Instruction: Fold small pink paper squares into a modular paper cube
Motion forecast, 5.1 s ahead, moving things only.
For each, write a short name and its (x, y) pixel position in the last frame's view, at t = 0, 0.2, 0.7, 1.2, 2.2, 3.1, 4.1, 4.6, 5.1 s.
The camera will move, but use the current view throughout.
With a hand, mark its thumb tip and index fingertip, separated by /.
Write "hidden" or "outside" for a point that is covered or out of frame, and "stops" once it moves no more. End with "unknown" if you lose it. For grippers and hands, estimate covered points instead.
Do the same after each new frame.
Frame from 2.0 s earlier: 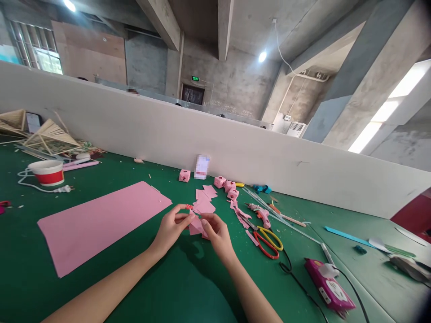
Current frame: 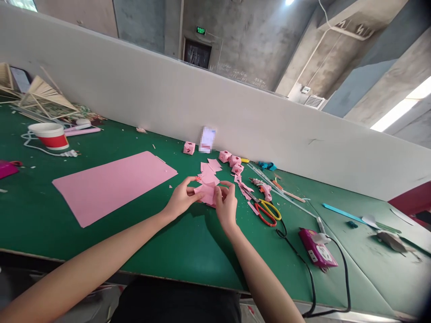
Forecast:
right hand: (217, 187)/(217, 184) (206, 194)/(204, 188) (205, 194)/(205, 190) (204, 194)/(205, 192) (202, 194)/(203, 196) (208, 190)/(209, 188) (209, 189)/(210, 189) (211, 188)/(212, 189) (206, 191)/(208, 191)

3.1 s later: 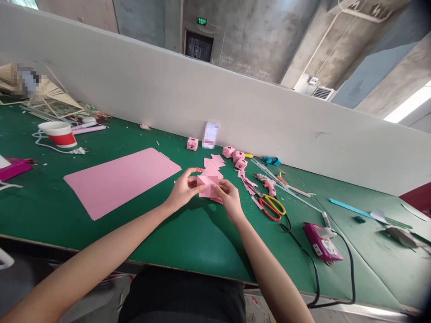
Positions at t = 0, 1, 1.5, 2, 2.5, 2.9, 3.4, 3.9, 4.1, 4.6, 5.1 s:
right hand: (212, 185)/(213, 182) (213, 184)/(214, 184) (215, 183)/(216, 183) (210, 185)/(212, 186) (209, 188)/(206, 187) (208, 186)/(203, 190) (207, 186)/(206, 187) (207, 187)/(206, 189) (208, 185)/(206, 189) (209, 185)/(205, 188) (204, 187)/(207, 191)

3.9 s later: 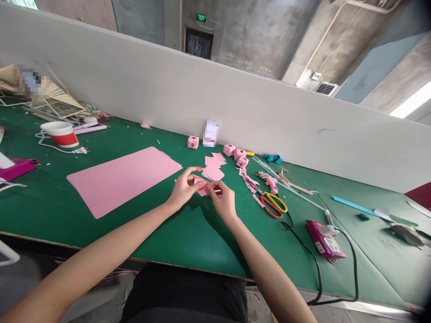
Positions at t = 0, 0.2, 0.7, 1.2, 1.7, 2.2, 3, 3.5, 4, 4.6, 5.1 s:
left hand: (207, 181)/(202, 170) (207, 181)/(203, 169) (207, 179)/(202, 168) (207, 180)/(204, 171) (207, 182)/(203, 172) (201, 171)/(201, 168) (208, 186)/(207, 175) (204, 185)/(200, 169) (207, 184)/(204, 170) (212, 189)/(208, 172) (206, 182)/(202, 173)
right hand: (208, 185)/(207, 187) (209, 184)/(207, 188) (210, 183)/(206, 186) (205, 185)/(208, 189) (205, 187)/(205, 191) (209, 186)/(211, 192) (206, 188)/(207, 194) (204, 194)/(205, 189) (206, 187)/(210, 186) (211, 185)/(213, 185) (213, 184)/(211, 189)

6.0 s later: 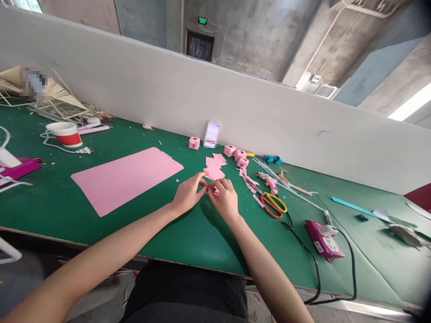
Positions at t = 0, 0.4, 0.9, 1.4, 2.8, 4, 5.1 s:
left hand: (205, 186)/(208, 175) (206, 185)/(208, 177) (204, 183)/(202, 174) (207, 186)/(209, 176) (206, 180)/(201, 165) (207, 186)/(208, 173) (197, 183)/(197, 171)
right hand: (209, 187)/(209, 187) (213, 184)/(213, 187) (223, 184)/(221, 183) (210, 187)/(211, 192) (215, 182)/(215, 187) (213, 187)/(213, 190) (215, 188)/(215, 191)

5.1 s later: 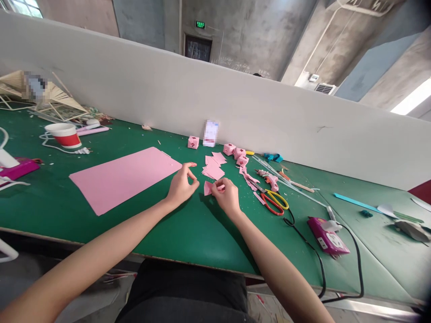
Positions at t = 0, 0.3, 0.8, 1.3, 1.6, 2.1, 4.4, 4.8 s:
small creased pink paper square: (208, 188) (221, 172) (227, 171) (224, 175) (224, 177) (223, 177) (220, 179) (220, 179)
left hand: (196, 180)/(196, 168) (201, 132)/(198, 123) (209, 121)/(204, 117) (205, 133)/(203, 123) (206, 139)/(203, 128) (210, 138)/(205, 127) (214, 188)/(225, 181) (213, 181)/(215, 179)
right hand: (214, 185)/(214, 188) (225, 170)/(224, 173) (231, 168)/(230, 173) (228, 171)/(227, 176) (227, 172)/(227, 178) (227, 172)/(226, 178) (225, 185)/(214, 182) (224, 183)/(221, 180)

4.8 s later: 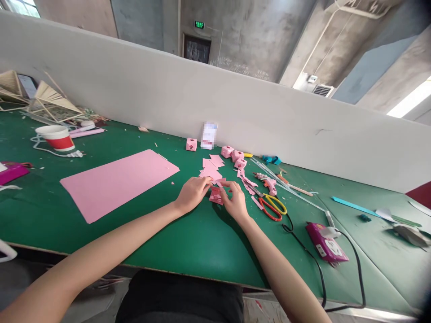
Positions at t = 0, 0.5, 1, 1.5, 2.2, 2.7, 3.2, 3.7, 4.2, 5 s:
small creased pink paper square: (217, 183) (216, 184) (216, 188) (214, 189) (215, 190) (214, 190) (213, 190) (211, 189) (212, 189) (214, 192)
left hand: (209, 186)/(212, 183) (207, 180)/(205, 180) (213, 188)/(206, 180) (209, 190)/(205, 178) (210, 191)/(209, 182) (211, 187)/(210, 182) (207, 182)/(206, 180) (207, 181)/(205, 178) (205, 180)/(203, 176) (213, 190)/(209, 176)
right hand: (221, 188)/(219, 185) (219, 187)/(216, 190) (218, 189)/(216, 183) (215, 191)/(217, 187) (222, 185)/(221, 184) (225, 185)/(221, 182) (224, 186)/(221, 183) (221, 184)/(227, 175) (216, 197)/(219, 182) (221, 186)/(222, 176)

